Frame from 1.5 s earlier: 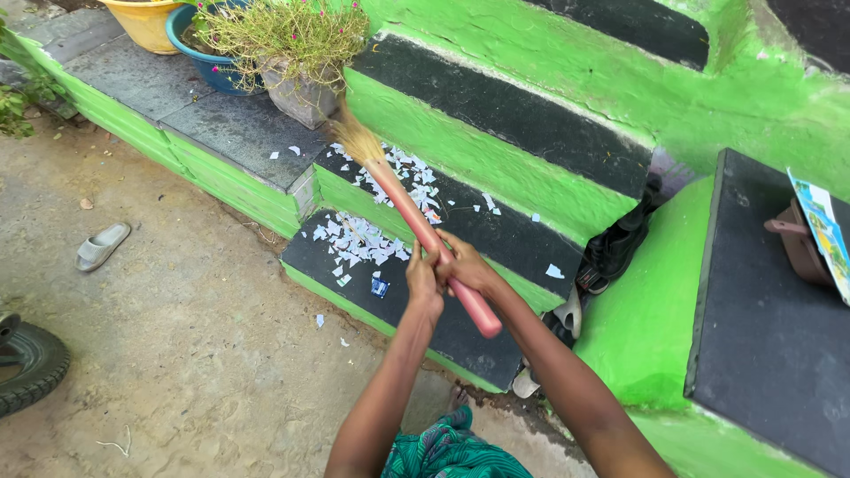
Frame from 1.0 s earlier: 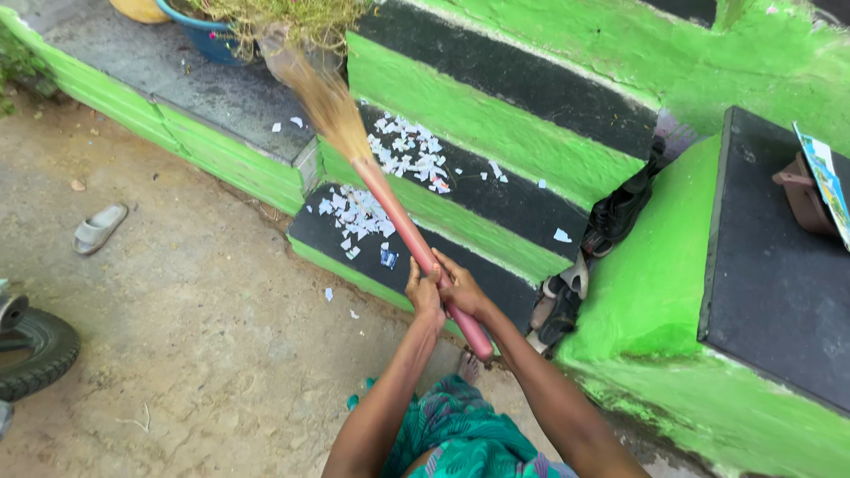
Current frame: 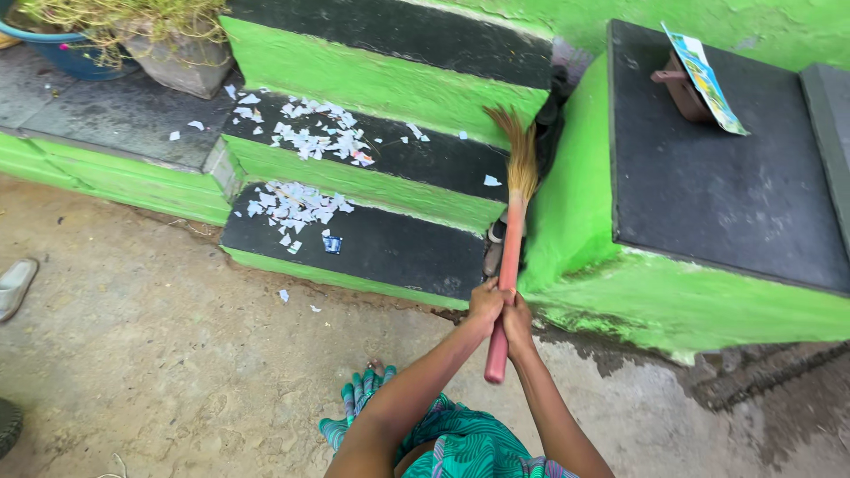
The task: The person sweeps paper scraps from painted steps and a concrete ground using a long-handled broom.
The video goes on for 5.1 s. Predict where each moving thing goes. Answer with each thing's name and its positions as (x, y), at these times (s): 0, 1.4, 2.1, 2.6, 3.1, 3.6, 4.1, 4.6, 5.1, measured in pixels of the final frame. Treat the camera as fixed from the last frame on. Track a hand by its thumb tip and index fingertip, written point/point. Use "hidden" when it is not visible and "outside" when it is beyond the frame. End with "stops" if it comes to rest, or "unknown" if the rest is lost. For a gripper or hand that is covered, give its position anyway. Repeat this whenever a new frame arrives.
grass broom with pink handle: (513, 236) (471, 231) (475, 233) (410, 219) (412, 191) (402, 162) (394, 151) (374, 129) (353, 117)
left hand: (512, 292)/(502, 277) (483, 289)/(478, 284) (474, 289)/(473, 285) (449, 279)/(438, 273) (451, 241)/(448, 243) (458, 203)/(453, 205) (452, 191)/(439, 194) (432, 169)/(420, 174) (418, 156)/(413, 158)
right hand: (503, 298)/(499, 289) (473, 299)/(469, 287) (466, 304)/(464, 287) (448, 299)/(440, 275) (448, 254)/(435, 237) (459, 215)/(441, 200) (451, 202)/(433, 184) (434, 177)/(414, 161) (417, 168)/(405, 142)

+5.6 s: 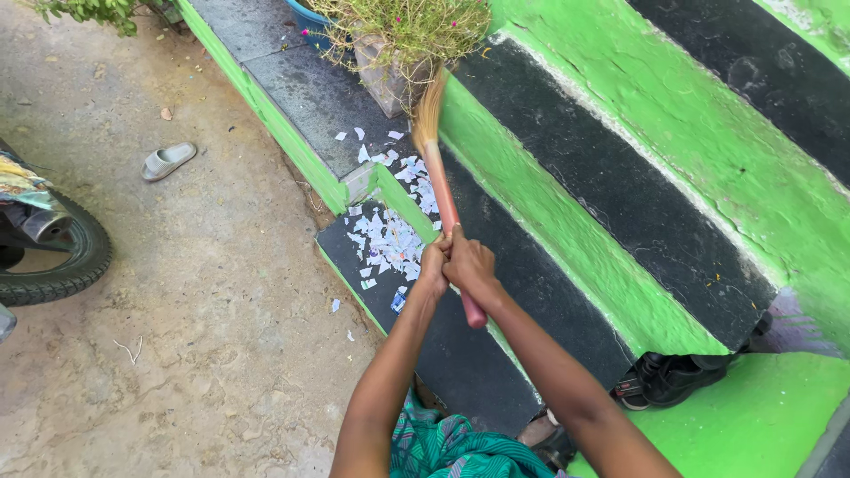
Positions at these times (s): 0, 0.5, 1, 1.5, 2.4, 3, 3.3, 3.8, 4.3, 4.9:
grass broom with pink handle: (442, 193) (435, 209) (470, 226) (494, 256) (541, 316) (524, 331) (529, 340) (537, 365) (495, 373) (540, 470)
left hand: (453, 234)/(455, 223) (453, 242)/(457, 234) (495, 275)/(498, 274) (520, 324)/(523, 322) (550, 393)/(549, 389) (555, 418)/(552, 416) (544, 405)/(544, 409) (553, 442)/(551, 442) (500, 442)/(499, 432) outside
right hand: (449, 259)/(457, 227) (454, 263)/(456, 240) (482, 291)/(494, 259) (520, 337)/(520, 311) (549, 414)/(558, 375) (544, 453)/(550, 397) (533, 429)/(540, 393) outside/(551, 430) (491, 451)/(499, 429) outside

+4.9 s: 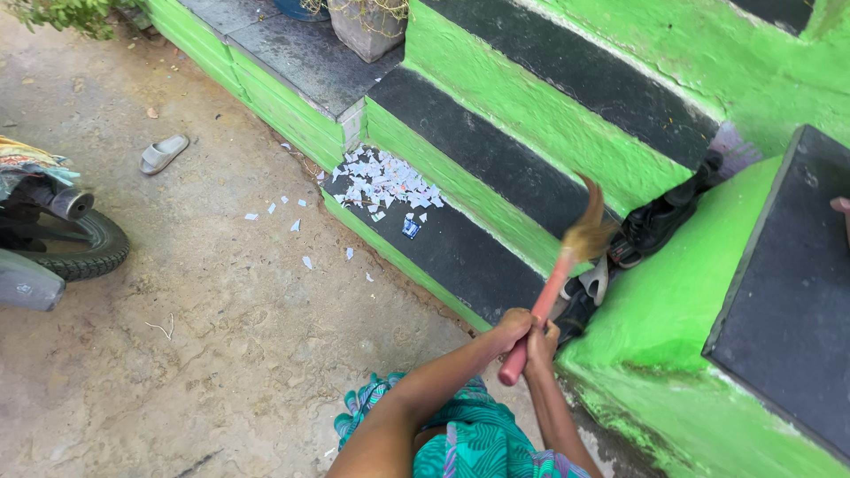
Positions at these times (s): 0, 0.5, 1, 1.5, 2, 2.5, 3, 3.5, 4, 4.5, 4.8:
grass broom with pink handle: (558, 276) (467, 237) (482, 221) (421, 162) (389, 131) (365, 92) (383, 57) (365, 69) (322, 103) (330, 121) (308, 115)
left hand: (539, 319)/(542, 320) (476, 285)/(476, 282) (472, 260)/(473, 264) (426, 206)/(423, 197) (405, 184)/(398, 171) (370, 132)/(369, 128) (371, 74)/(380, 81) (364, 96)/(375, 100) (336, 146)/(342, 150) (343, 158)/(348, 164) (316, 161)/(322, 165)
right hand: (535, 315)/(544, 315) (471, 298)/(479, 280) (465, 259)/(470, 256) (419, 211)/(427, 201) (386, 182)/(401, 167) (349, 133)/(370, 116) (378, 77)/(384, 84) (356, 98)/(371, 97) (323, 151)/(339, 139) (319, 157)/(332, 157) (294, 166)/(318, 148)

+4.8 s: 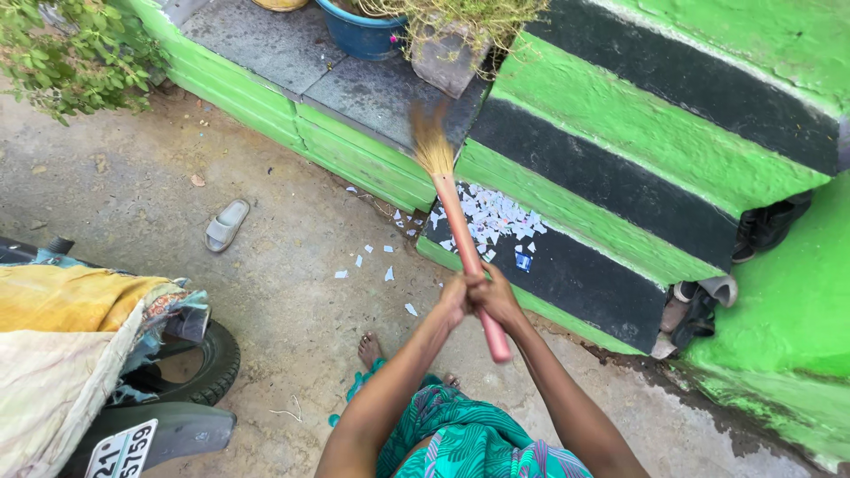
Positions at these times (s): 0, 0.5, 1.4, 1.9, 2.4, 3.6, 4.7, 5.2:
grass broom with pink handle: (457, 223) (441, 191) (268, 128) (175, 6) (183, 32) (178, 43) (240, 110) (266, 147)
left hand: (480, 273)/(481, 272) (460, 242)/(459, 242) (300, 180)/(298, 175) (230, 78)/(225, 72) (212, 63)/(211, 60) (200, 91)/(200, 93) (235, 154)/(240, 142) (229, 209)/(239, 171)
right hand: (471, 291)/(480, 259) (448, 252)/(455, 232) (294, 202)/(289, 179) (228, 89)/(225, 65) (218, 77)/(217, 65) (185, 106)/(190, 109) (206, 171)/(204, 169) (184, 221)/(185, 206)

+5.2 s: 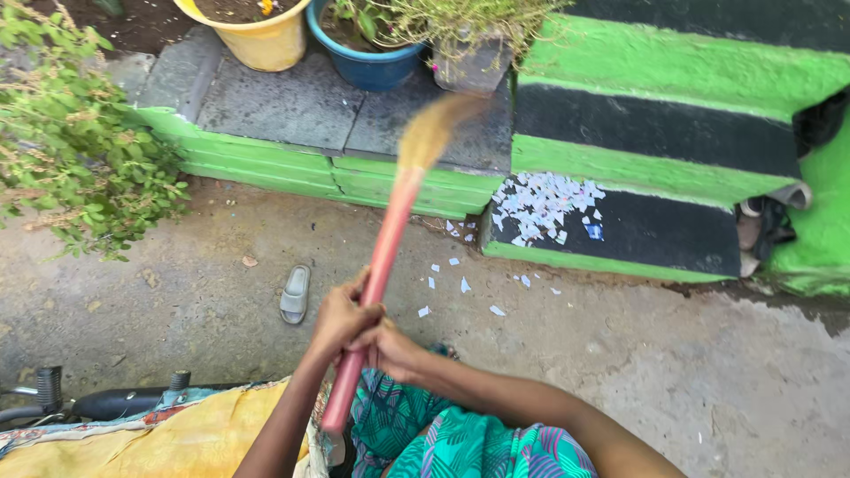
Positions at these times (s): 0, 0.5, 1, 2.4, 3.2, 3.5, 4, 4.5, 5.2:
grass broom with pink handle: (390, 236) (463, 241) (468, 234) (535, 197) (599, 192) (658, 194) (665, 191) (653, 223) (563, 273)
left hand: (380, 311)/(365, 268) (451, 288)/(444, 268) (460, 281)/(455, 258) (538, 271)/(537, 250) (588, 248)/(577, 230) (606, 251)/(603, 228) (623, 235)/(629, 213) (639, 296)/(634, 275) (581, 327)/(570, 323)
right hand: (354, 344)/(344, 327) (428, 304)/(424, 302) (436, 292)/(433, 290) (533, 271)/(535, 257) (578, 249)/(582, 240) (598, 246)/(611, 242) (611, 235)/(621, 229) (620, 302)/(633, 281) (575, 333)/(569, 323)

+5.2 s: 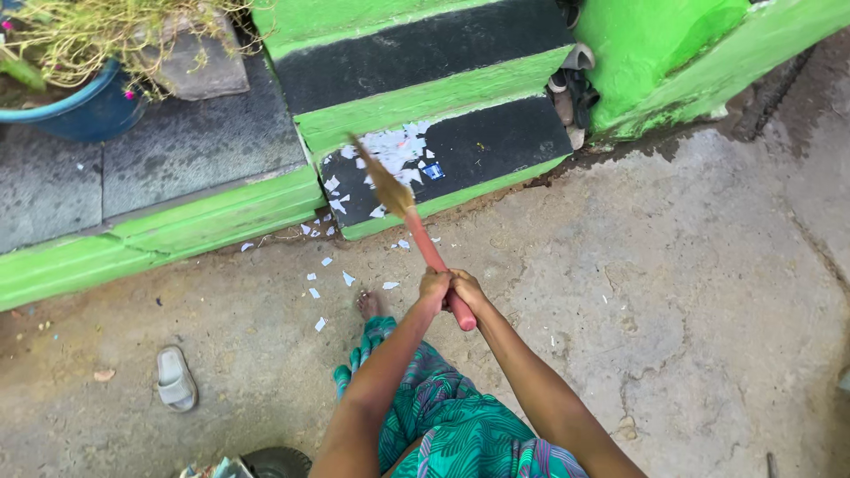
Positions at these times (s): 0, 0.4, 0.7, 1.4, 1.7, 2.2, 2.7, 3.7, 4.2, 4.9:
grass broom with pink handle: (414, 228) (475, 254) (427, 257) (446, 265) (385, 247) (349, 244) (358, 237) (458, 247) (428, 211) (468, 226)
left hand: (452, 271)/(443, 271) (475, 305)/(463, 286) (435, 315)/(423, 287) (439, 302)/(434, 287) (397, 307)/(388, 286) (380, 313)/(376, 293) (391, 294)/(383, 280) (461, 295)/(458, 286) (419, 267)/(412, 247) (459, 258)/(449, 253)
right hand: (446, 280)/(439, 273) (462, 303)/(458, 296) (423, 323)/(431, 300) (432, 302)/(441, 294) (395, 317)/(400, 293) (378, 328)/(378, 296) (383, 303)/(384, 283) (454, 296)/(457, 287) (413, 268)/(416, 252) (455, 260)/(443, 248)

